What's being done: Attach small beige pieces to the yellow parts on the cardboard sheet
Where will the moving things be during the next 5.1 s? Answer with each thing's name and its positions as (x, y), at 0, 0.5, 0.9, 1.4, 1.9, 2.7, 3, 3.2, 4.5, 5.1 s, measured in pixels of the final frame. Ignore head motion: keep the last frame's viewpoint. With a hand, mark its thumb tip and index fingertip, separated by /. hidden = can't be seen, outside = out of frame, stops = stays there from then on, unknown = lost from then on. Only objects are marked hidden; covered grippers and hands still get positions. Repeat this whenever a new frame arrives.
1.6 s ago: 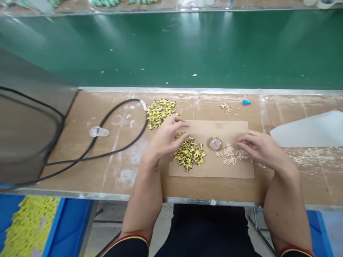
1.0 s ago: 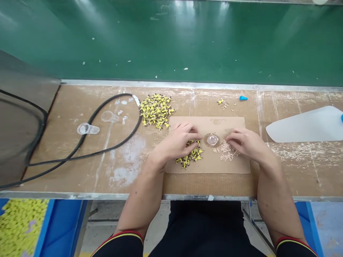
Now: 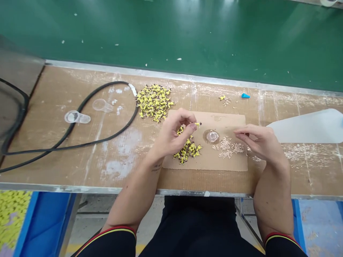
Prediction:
small yellow and black part: (197, 124) (213, 132) (216, 133) (216, 134) (212, 131) (193, 115) (197, 117) (198, 118) (214, 137) (215, 142)
tiny beige piece: hidden (223, 140) (220, 144) (220, 144) (219, 141) (217, 137) (216, 137) (216, 136) (226, 142) (226, 145)
left hand: (195, 127)/(195, 129) (214, 142)/(218, 143) (219, 145)/(221, 143) (217, 144)/(219, 145) (213, 139)/(217, 139) (191, 118)/(194, 111) (193, 121)/(200, 115) (193, 122)/(201, 116) (219, 140)/(214, 137) (223, 151)/(211, 147)
right hand: (236, 136)/(232, 136) (226, 143)/(224, 144) (220, 144)/(228, 129) (217, 147)/(222, 141) (221, 142)/(219, 145) (220, 138)/(219, 141) (220, 138)/(219, 140) (219, 137)/(219, 140) (227, 143)/(227, 147) (226, 145)/(227, 149)

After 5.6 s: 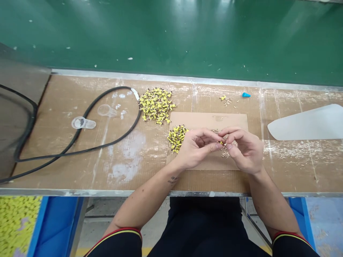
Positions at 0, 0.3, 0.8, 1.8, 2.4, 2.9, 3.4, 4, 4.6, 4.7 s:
tiny beige piece: hidden hidden hidden hidden hidden hidden hidden (239, 133) (229, 140) (225, 143)
left hand: (227, 148)/(221, 143) (228, 147)/(222, 143) (226, 145)/(223, 143) (220, 142)/(224, 143) (146, 105)/(145, 99) (194, 133)/(197, 126) (190, 135)/(194, 134) (192, 125)/(192, 126) (220, 141)/(221, 140) (222, 144)/(223, 142)
right hand: (226, 145)/(225, 148) (225, 144)/(224, 147) (225, 143)/(224, 145) (222, 144)/(223, 145) (238, 132)/(235, 134) (234, 136)/(228, 137) (234, 139)/(232, 142) (240, 133)/(240, 134) (229, 140)/(231, 140) (224, 143)/(226, 144)

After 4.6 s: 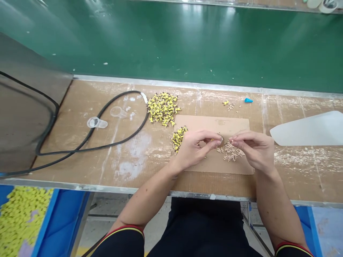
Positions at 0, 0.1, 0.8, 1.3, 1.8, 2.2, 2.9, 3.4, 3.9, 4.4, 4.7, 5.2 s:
small yellow and black part: (221, 139) hidden hidden hidden hidden (213, 134) (223, 143) (224, 142) (223, 143) (222, 145) (224, 146) hidden
tiny beige piece: (230, 141) (227, 144) (223, 139) (221, 137) (220, 139) (229, 139) (228, 143) hidden hidden hidden hidden hidden
left hand: (222, 142)/(223, 141) (224, 145)/(225, 143) (222, 143)/(223, 146) (195, 119)/(195, 116) (200, 122)/(201, 119) (217, 135)/(211, 131) (226, 146)/(221, 143) (228, 145)/(222, 144) (222, 145)/(223, 143) (219, 147)/(220, 137) (221, 148)/(219, 134) (166, 107)/(165, 107)
right hand: (231, 142)/(232, 141) (226, 145)/(227, 145) (224, 143)/(223, 145) (224, 138)/(222, 140) (223, 139)/(222, 141) (229, 139)/(228, 141) (229, 141)/(228, 144) (226, 142)/(224, 144) (224, 144)/(222, 145) (223, 147)/(222, 148) (224, 146)/(223, 148) (244, 135)/(238, 131)

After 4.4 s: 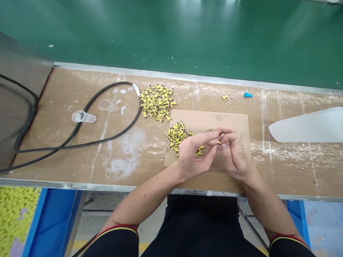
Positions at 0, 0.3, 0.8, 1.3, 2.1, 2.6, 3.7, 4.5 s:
tiny beige piece: hidden hidden hidden hidden hidden (234, 130) hidden (222, 139)
left hand: (216, 146)/(218, 135) (218, 147)/(217, 133) (161, 103)/(160, 102) (173, 117)/(177, 113) (202, 147)/(201, 149) (200, 146)/(200, 146) (218, 145)/(217, 146) (210, 137)/(212, 127)
right hand: (221, 145)/(220, 147) (222, 144)/(221, 146) (243, 133)/(236, 129) (238, 135)/(235, 136) (230, 134)/(229, 138) (235, 130)/(234, 135) (220, 143)/(218, 147) (224, 138)/(222, 142)

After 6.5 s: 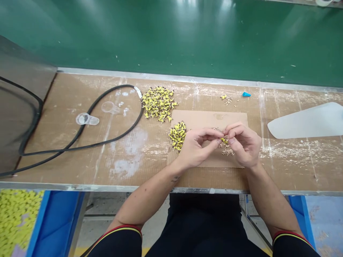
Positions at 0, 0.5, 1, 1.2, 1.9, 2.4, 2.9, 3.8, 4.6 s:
left hand: (224, 142)/(224, 140) (221, 140)/(224, 139) (221, 140)/(226, 142) (221, 140)/(226, 142) (219, 141)/(225, 142) (218, 143)/(221, 125) (218, 143)/(219, 124) (215, 141)/(214, 117) (216, 144)/(222, 126)
right hand: (227, 139)/(227, 143) (225, 139)/(223, 143) (225, 138)/(224, 142) (226, 138)/(224, 142) (223, 140)/(223, 144) (222, 143)/(224, 147) (221, 143)/(224, 147) (220, 139)/(220, 145) (218, 141)/(221, 148)

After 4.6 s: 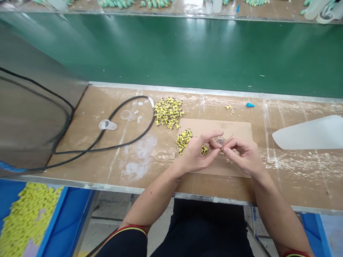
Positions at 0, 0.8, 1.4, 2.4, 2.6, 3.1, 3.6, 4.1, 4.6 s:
small yellow and black part: hidden (206, 158) (206, 158) (199, 160) (204, 140) (221, 143) hidden hidden hidden
tiny beige piece: hidden hidden hidden hidden (239, 143) (240, 142) (236, 147) (230, 139) (223, 139)
left hand: (220, 150)/(225, 134) (155, 107)/(156, 104) (202, 147)/(206, 139) (203, 163)/(197, 161) (207, 140)/(198, 132) (224, 147)/(219, 145) (221, 141)/(219, 142) (204, 125)/(203, 128) (203, 123)/(203, 128)
right hand: (222, 148)/(225, 155) (254, 130)/(253, 135) (237, 147)/(233, 144) (241, 144)/(241, 147) (241, 143)/(241, 145) (239, 144)/(239, 145) (233, 152)/(238, 151) (231, 137)/(228, 140) (226, 138)/(222, 140)

